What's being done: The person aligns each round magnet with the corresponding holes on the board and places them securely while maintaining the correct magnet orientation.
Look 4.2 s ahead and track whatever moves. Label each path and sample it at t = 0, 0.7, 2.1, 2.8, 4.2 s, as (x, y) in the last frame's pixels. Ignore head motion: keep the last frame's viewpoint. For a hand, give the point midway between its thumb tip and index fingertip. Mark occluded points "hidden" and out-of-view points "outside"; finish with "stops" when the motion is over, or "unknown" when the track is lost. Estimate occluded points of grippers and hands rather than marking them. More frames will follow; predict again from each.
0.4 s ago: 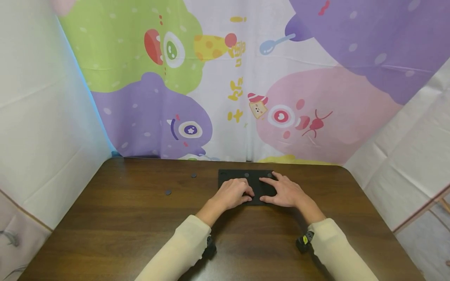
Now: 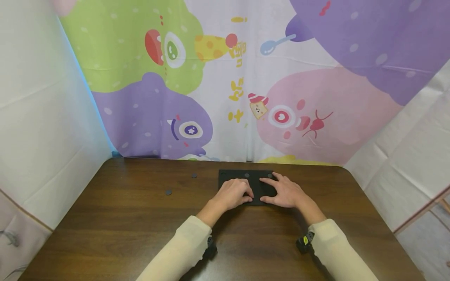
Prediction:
left hand: (249, 196) (249, 196) (248, 195) (244, 190) (228, 181)

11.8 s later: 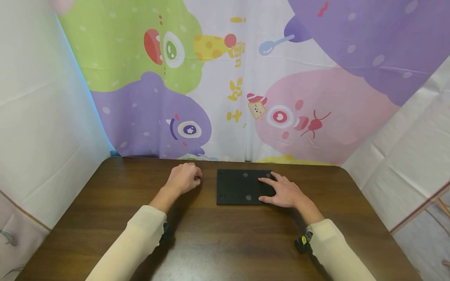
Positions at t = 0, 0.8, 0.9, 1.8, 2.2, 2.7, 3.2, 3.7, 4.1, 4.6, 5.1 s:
round dark gray magnet: (198, 178) (205, 181) (206, 182) (217, 190) (220, 194) hidden hidden hidden (222, 197) stops
left hand: (199, 176) (206, 181) (207, 181) (219, 189) (222, 193) (222, 196) (222, 196) (221, 193) (215, 188) (201, 185) (188, 184)

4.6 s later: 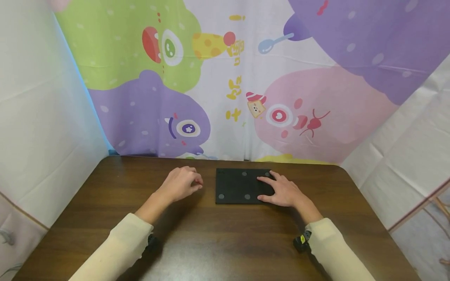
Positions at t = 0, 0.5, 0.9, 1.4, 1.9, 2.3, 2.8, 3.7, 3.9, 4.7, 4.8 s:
round dark gray magnet: (166, 191) (166, 191) (166, 191) (166, 191) (166, 191) (165, 189) (165, 189) (177, 182) (181, 181) (192, 174) (193, 174)
left hand: (200, 184) (186, 183) (178, 183) (173, 185) (171, 188) (169, 188) (168, 189) (180, 181) (182, 180) (194, 174) (194, 173)

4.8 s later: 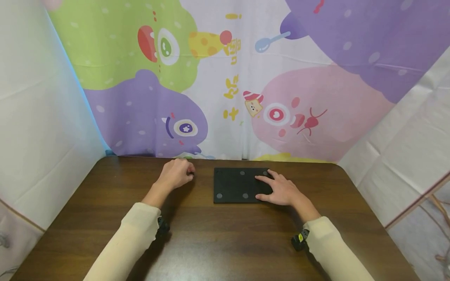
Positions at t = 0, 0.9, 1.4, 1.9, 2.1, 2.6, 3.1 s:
round dark gray magnet: (191, 174) (202, 169) (211, 169) (216, 169) (218, 170) hidden hidden
left hand: (192, 173) (202, 169) (212, 169) (217, 168) stops

